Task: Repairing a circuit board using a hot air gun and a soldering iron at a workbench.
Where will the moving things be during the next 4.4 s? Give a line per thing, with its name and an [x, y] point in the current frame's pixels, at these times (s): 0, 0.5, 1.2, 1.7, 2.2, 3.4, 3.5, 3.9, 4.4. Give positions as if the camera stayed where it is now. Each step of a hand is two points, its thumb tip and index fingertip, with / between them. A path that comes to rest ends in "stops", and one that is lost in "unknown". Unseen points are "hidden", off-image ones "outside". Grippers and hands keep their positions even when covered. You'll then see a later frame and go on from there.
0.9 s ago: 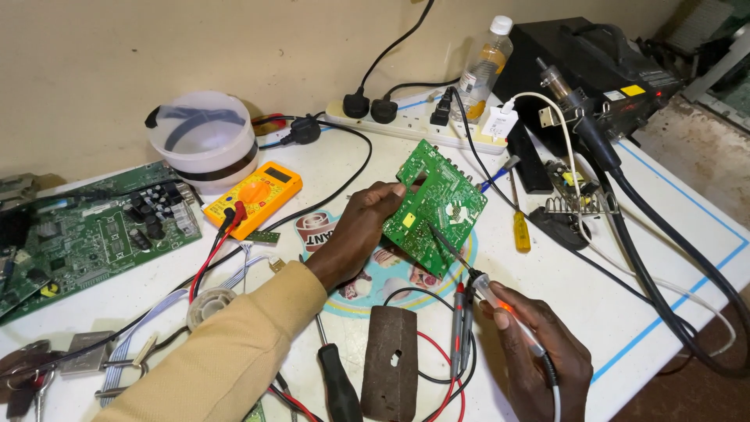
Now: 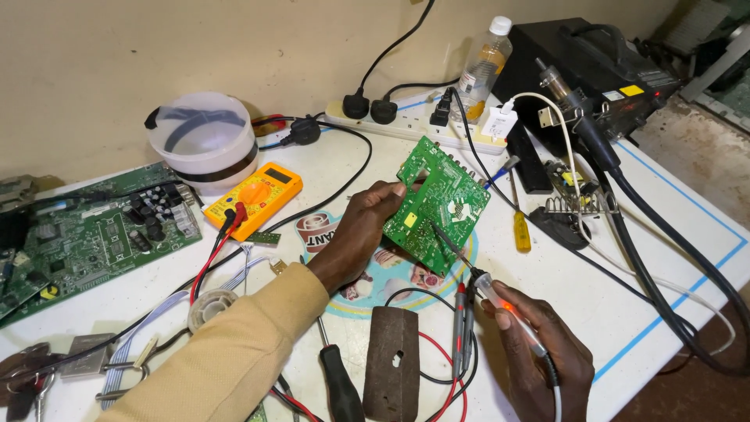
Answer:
right hand: [502, 315]/[500, 286] [505, 314]/[503, 286] [515, 305]/[512, 281] [517, 301]/[511, 280] [516, 300]/[510, 279] [488, 321]/[485, 291] stops

